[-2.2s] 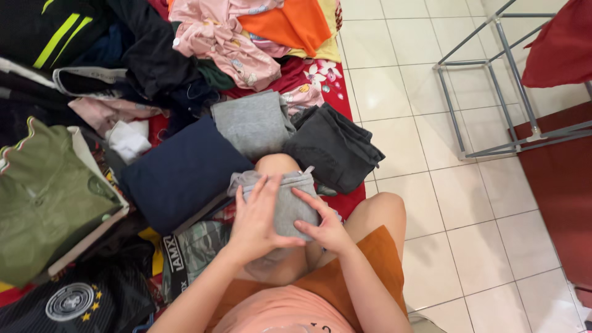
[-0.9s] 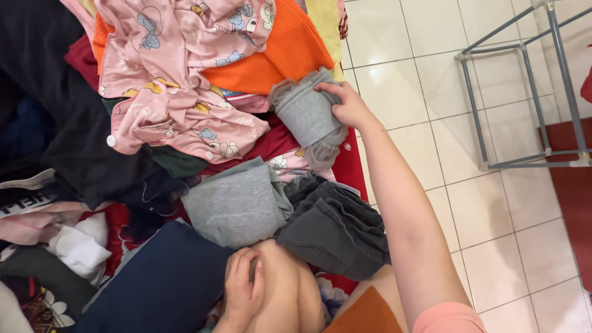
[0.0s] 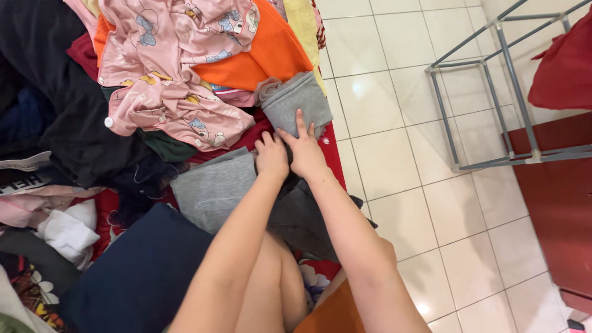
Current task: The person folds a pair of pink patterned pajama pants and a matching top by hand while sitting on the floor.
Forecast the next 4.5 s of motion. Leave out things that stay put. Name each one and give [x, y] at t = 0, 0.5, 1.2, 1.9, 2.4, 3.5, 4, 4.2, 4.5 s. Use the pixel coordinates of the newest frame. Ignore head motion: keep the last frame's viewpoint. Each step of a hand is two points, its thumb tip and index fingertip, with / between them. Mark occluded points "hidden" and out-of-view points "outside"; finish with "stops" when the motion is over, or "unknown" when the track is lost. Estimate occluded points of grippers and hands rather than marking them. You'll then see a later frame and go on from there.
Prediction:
folded gray garment with tulle trim: [296, 105] [295, 103] [309, 164] stops
pink patterned pajama pants: [244, 132] [214, 107] [365, 173] outside outside outside outside outside outside
left hand: [280, 155]/[275, 133] [192, 65]/[184, 52] [203, 188]/[135, 157] outside/[440, 288] [488, 331]/[517, 329] [518, 332]/[523, 315] outside/[501, 312] outside/[526, 323] outside
right hand: [295, 158]/[276, 131] [283, 153]/[267, 130] [509, 188]/[479, 86] outside outside outside outside outside outside

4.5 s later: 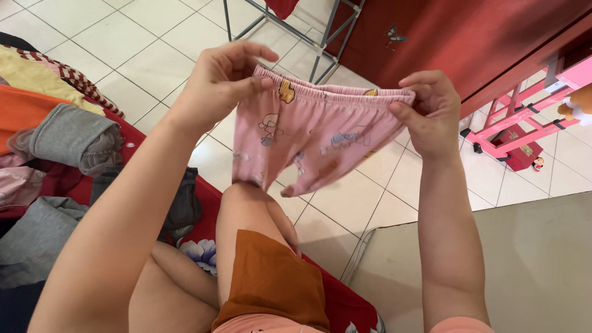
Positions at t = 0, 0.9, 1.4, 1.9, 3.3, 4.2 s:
pink patterned pajama pants: [310, 134] [308, 168] [298, 151] [311, 150] [306, 133] [307, 134]
left hand: [267, 84]/[271, 66] [327, 120]/[334, 117] [299, 110]/[312, 113] [329, 147]/[317, 126] [314, 95]/[318, 81] [275, 88]/[263, 78]
right hand: [392, 106]/[405, 87] [335, 139]/[327, 127] [328, 146]/[315, 131] [330, 106]/[322, 99] [315, 165]/[301, 164] [375, 129]/[370, 129]

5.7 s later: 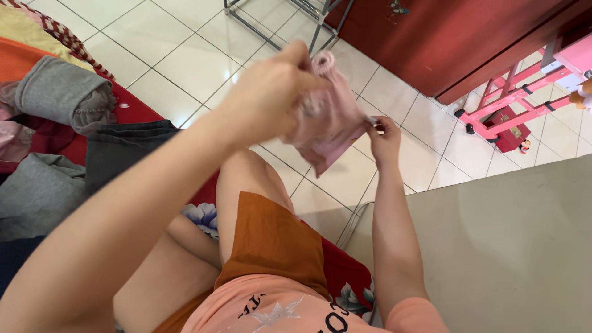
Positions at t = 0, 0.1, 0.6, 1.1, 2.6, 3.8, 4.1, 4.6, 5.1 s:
pink patterned pajama pants: [326, 118] [335, 118] [143, 224] [170, 245] [172, 241] [205, 231] [209, 226] [221, 217] [238, 200]
left hand: [294, 110]/[326, 91] [306, 128]/[338, 100] [15, 277]/[6, 243] outside/[27, 314] [28, 308]/[15, 296] [152, 230]/[148, 220] [124, 240]/[121, 228] [86, 267]/[82, 261] [246, 238]/[236, 245]
right hand: [367, 126]/[369, 121] [381, 119]/[379, 109] [212, 143]/[205, 128] [275, 170]/[281, 154] [335, 169]/[328, 149] [335, 152]/[337, 149] [339, 146]/[341, 138] [342, 136]/[347, 130] [352, 98]/[357, 94]

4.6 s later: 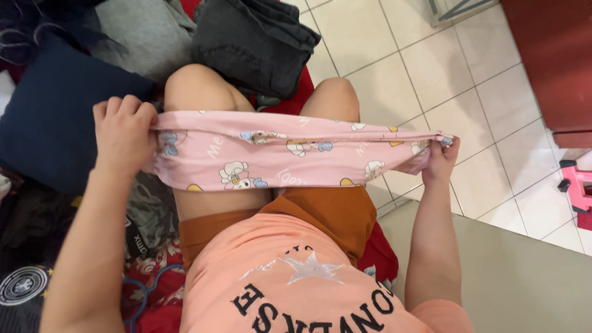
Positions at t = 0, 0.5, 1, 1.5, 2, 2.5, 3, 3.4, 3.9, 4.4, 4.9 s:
pink patterned pajama pants: [282, 150] [308, 144] [314, 137] [316, 143] [326, 147] [329, 160] [260, 173] [253, 165] [255, 164] [255, 163] [254, 171]
left hand: [149, 126]/[149, 120] [300, 185]/[284, 185] [257, 183]/[263, 177] [286, 207]/[289, 203] [339, 169]/[343, 129] [368, 209]/[361, 155] [178, 142]/[245, 130] [205, 154]/[209, 142] [203, 134]/[173, 115] [199, 121]/[182, 144] [232, 143]/[211, 112]
right hand: [433, 139]/[443, 136] [490, 113]/[498, 111] [508, 92]/[521, 87] [503, 94]/[518, 88] [525, 113]/[538, 108] [530, 142]/[534, 139] [277, 222]/[261, 176] [314, 149]/[327, 141] [315, 143]/[328, 140] [326, 141]/[339, 128] [294, 163]/[297, 134]

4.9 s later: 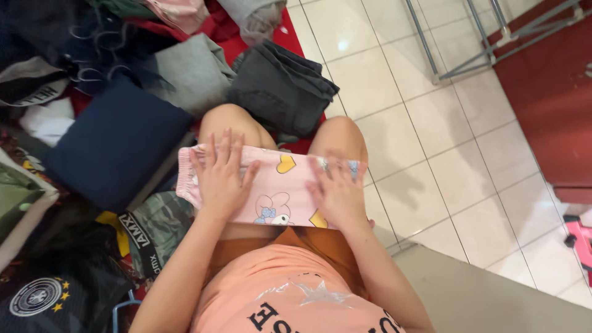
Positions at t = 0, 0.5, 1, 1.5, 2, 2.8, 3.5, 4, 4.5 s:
pink patterned pajama pants: [273, 188] [276, 187] [130, 121] stops
pink patterned pajama top: [179, 13] [179, 13] [179, 13] [179, 13] outside [451, 114] [448, 207] [503, 240] [350, 240]
left hand: [255, 162]/[239, 134] [222, 178]/[193, 150] [61, 143]/outside [98, 38]/[78, 18] outside [405, 13]/outside [439, 184]/[462, 155] [365, 117]/[370, 117] [291, 33]/outside
right hand: [309, 182]/[313, 156] [339, 183]/[332, 169] [226, 106]/[195, 73] [202, 150]/[186, 116] [207, 146]/[203, 104] [589, 153]/[591, 150] [581, 196]/[573, 180] outside outside/[591, 312]

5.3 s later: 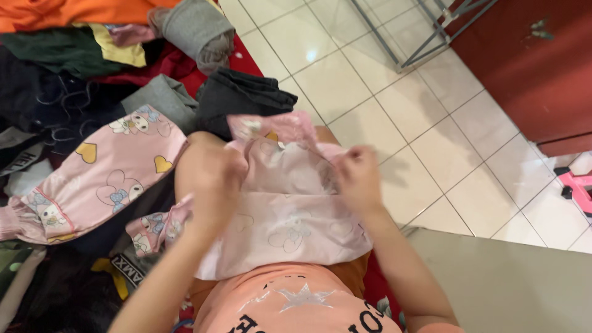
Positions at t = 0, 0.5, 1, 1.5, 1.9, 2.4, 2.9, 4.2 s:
left hand: [225, 164]/[223, 156] [255, 214]/[253, 207] [258, 213]/[254, 199] [272, 201]/[273, 201] [266, 217]/[266, 213] [255, 187]/[250, 180] [254, 211]/[252, 205] [273, 187]/[275, 184]
right hand: [338, 163]/[343, 161] [311, 179]/[312, 172] [337, 181]/[335, 170] [306, 170]/[308, 166] [317, 174]/[321, 166] [336, 161]/[338, 154] [322, 184]/[324, 178] [282, 186]/[282, 184]

